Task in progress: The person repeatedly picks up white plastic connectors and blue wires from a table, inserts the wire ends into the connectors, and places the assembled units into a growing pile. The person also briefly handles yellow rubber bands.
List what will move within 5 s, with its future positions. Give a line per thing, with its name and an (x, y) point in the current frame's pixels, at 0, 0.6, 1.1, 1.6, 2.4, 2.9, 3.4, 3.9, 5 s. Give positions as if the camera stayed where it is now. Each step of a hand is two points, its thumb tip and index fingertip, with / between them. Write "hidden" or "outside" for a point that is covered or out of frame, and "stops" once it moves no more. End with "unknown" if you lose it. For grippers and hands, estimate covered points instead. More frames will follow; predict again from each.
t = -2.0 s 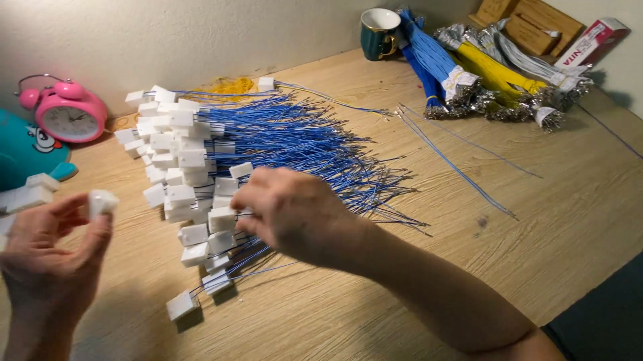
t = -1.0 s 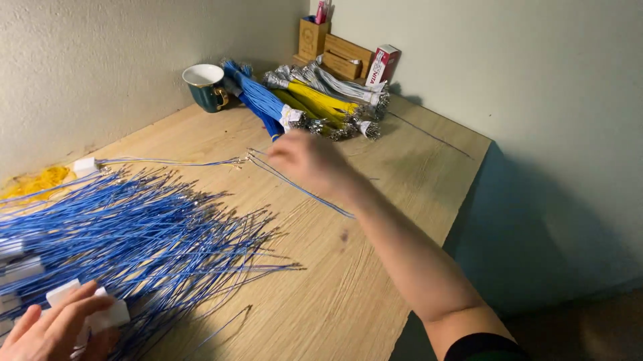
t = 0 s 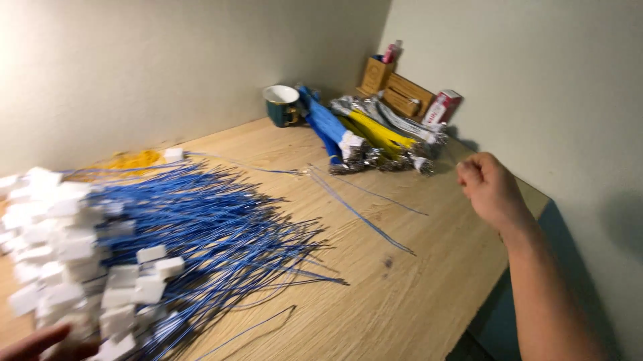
white plastic connector: (80, 336) (83, 356) outside (85, 358) outside outside outside (99, 354) (83, 348)
single blue wire: (472, 186) (204, 304) (156, 329) (157, 338) (149, 354) (159, 344) (187, 340) (216, 304) (220, 283)
single blue wire: (362, 216) (362, 216) (362, 216) (362, 216) (362, 216) (362, 216) (362, 216) (362, 216) (362, 190)
left hand: outside/(81, 330) outside/(105, 341) outside/(91, 332) outside/(91, 334) outside/(66, 352) outside/(99, 342) outside/(123, 342) outside/(94, 341) (67, 358)/(83, 331)
right hand: (460, 168)/(462, 182) (227, 288)/(241, 290) (134, 330)/(139, 330) (139, 332)/(146, 332) (135, 349)/(143, 350) (134, 337)/(143, 340) (130, 349)/(137, 347) (112, 347)/(116, 335) (334, 148)/(338, 160)

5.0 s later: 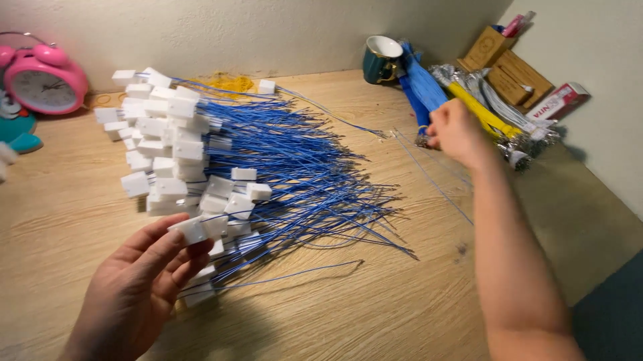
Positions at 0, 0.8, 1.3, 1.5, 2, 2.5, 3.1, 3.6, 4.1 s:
white plastic connector: (189, 232) (196, 238) (199, 239) (200, 240) (203, 241) (209, 242) (212, 244) (199, 236) (191, 236)
single blue wire: (311, 213) (312, 215) (312, 217) (315, 219) (319, 223) (323, 225) (323, 225) (319, 219) (315, 223)
single blue wire: (452, 165) (282, 272) (291, 261) (299, 261) (307, 257) (311, 260) (308, 263) (298, 257) (336, 220)
left hand: (179, 235)/(188, 218) (181, 244)/(200, 227) (183, 245)/(202, 227) (186, 245)/(204, 228) (188, 249)/(203, 229) (193, 251)/(207, 229) (199, 251)/(213, 232) (184, 243)/(195, 222) (187, 246)/(182, 222)
right hand: (435, 114)/(435, 127) (229, 231)/(234, 234) (234, 227)/(245, 231) (236, 229)/(247, 232) (238, 230)/(251, 230) (236, 237)/(247, 238) (229, 240)/(239, 241) (226, 237)/(224, 213) (344, 179)/(340, 173)

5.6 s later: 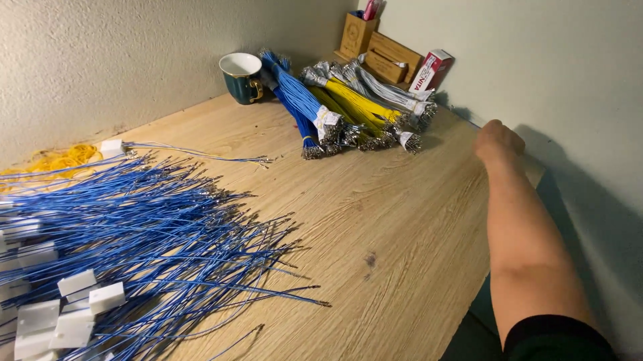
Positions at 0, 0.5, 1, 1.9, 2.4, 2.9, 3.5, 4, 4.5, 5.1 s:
pile of white connectors with blue wires: (111, 246) (111, 246) (111, 246) (92, 283) (104, 323) (118, 314) (143, 321) (120, 335) (115, 333) outside
bunch of wired white connectors: hidden hidden hidden hidden hidden hidden hidden hidden (10, 231) (3, 248)
right hand: (485, 131)/(491, 138) (417, 146)/(426, 150) unknown

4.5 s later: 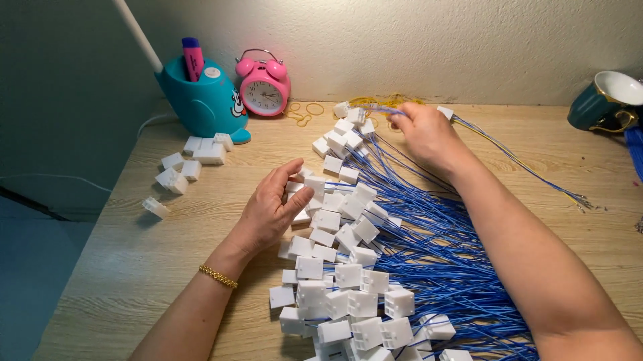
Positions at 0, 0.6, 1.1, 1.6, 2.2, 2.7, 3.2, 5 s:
pile of white connectors with blue wires: (392, 256) (423, 313) stops
bunch of wired white connectors: (377, 145) (373, 156) (389, 134) (420, 120) (410, 246) (415, 187) (428, 207) (516, 318)
left hand: (313, 191)/(302, 161) (314, 191)/(302, 162) (308, 187)/(295, 158) (268, 143)/(304, 101) (350, 261)/(374, 171) (398, 223)/(384, 198) (384, 199)/(379, 207) outside
right hand: (393, 117)/(390, 122) (358, 177)/(375, 160) (383, 146)/(386, 156) (418, 140)/(403, 136) (422, 255)/(395, 238) (452, 216)/(449, 200) (485, 215)/(477, 217) outside/(615, 217)

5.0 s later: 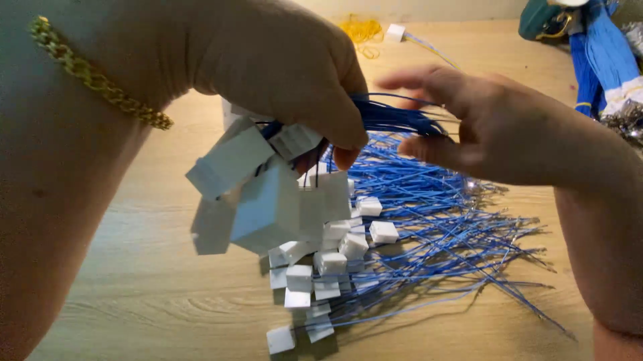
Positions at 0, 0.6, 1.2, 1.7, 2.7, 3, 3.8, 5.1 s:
pile of white connectors with blue wires: (387, 216) (387, 216) (387, 216) (387, 216) (387, 216) (387, 216) (345, 197) (328, 151)
bunch of wired white connectors: (357, 115) (373, 184) hidden hidden hidden hidden hidden hidden
small bunch of wired white connectors: hidden hidden (339, 93) (341, 73) (287, 23) (309, 131) hidden hidden
clump of yellow rubber bands: (360, 30) (360, 30) (360, 30) (360, 30) (360, 30) (360, 30) (360, 30) (330, 22)
left hand: (343, 152)/(328, 164) (344, 211)/(344, 202) (267, 65)/(283, 57) (269, 78)/(288, 76) (271, 30)/(294, 9) (298, 140)/(271, 149) (267, 57)/(277, 61) (288, 31)/(298, 11)
right hand: (435, 161)/(431, 31) (427, 207)/(405, 181) (337, 101)/(342, 92) (348, 77)/(340, 79) (287, 24)/(300, 25) (311, 137)/(326, 127) (297, 104)/(291, 96) (360, 29)/(357, 17)

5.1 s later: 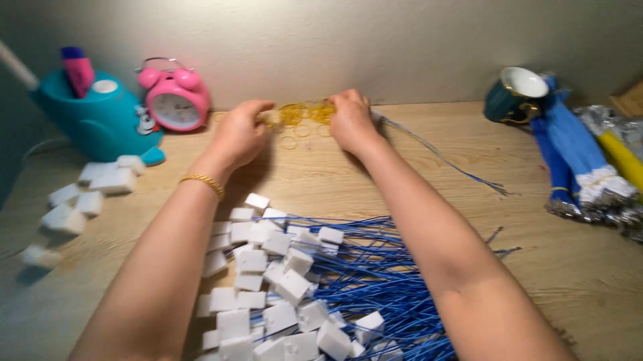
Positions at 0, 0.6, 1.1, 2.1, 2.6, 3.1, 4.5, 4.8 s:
clump of yellow rubber bands: (306, 113) (300, 116) (305, 115) (328, 98) (452, 112) stops
few yellow rubber bands: hidden hidden hidden (298, 127) (298, 127) (298, 127) (303, 135) (426, 90)
left hand: (261, 124)/(271, 103) (283, 114)/(293, 96) (288, 129)/(295, 107) (228, 186)/(230, 168) stops
right hand: (336, 115)/(331, 103) (321, 111)/(305, 101) (301, 133)/(318, 114) (328, 89)/(321, 83) (449, 95)/(451, 78) (366, 115)/(370, 112) (312, 120)/(304, 119) (436, 81)/(429, 81)

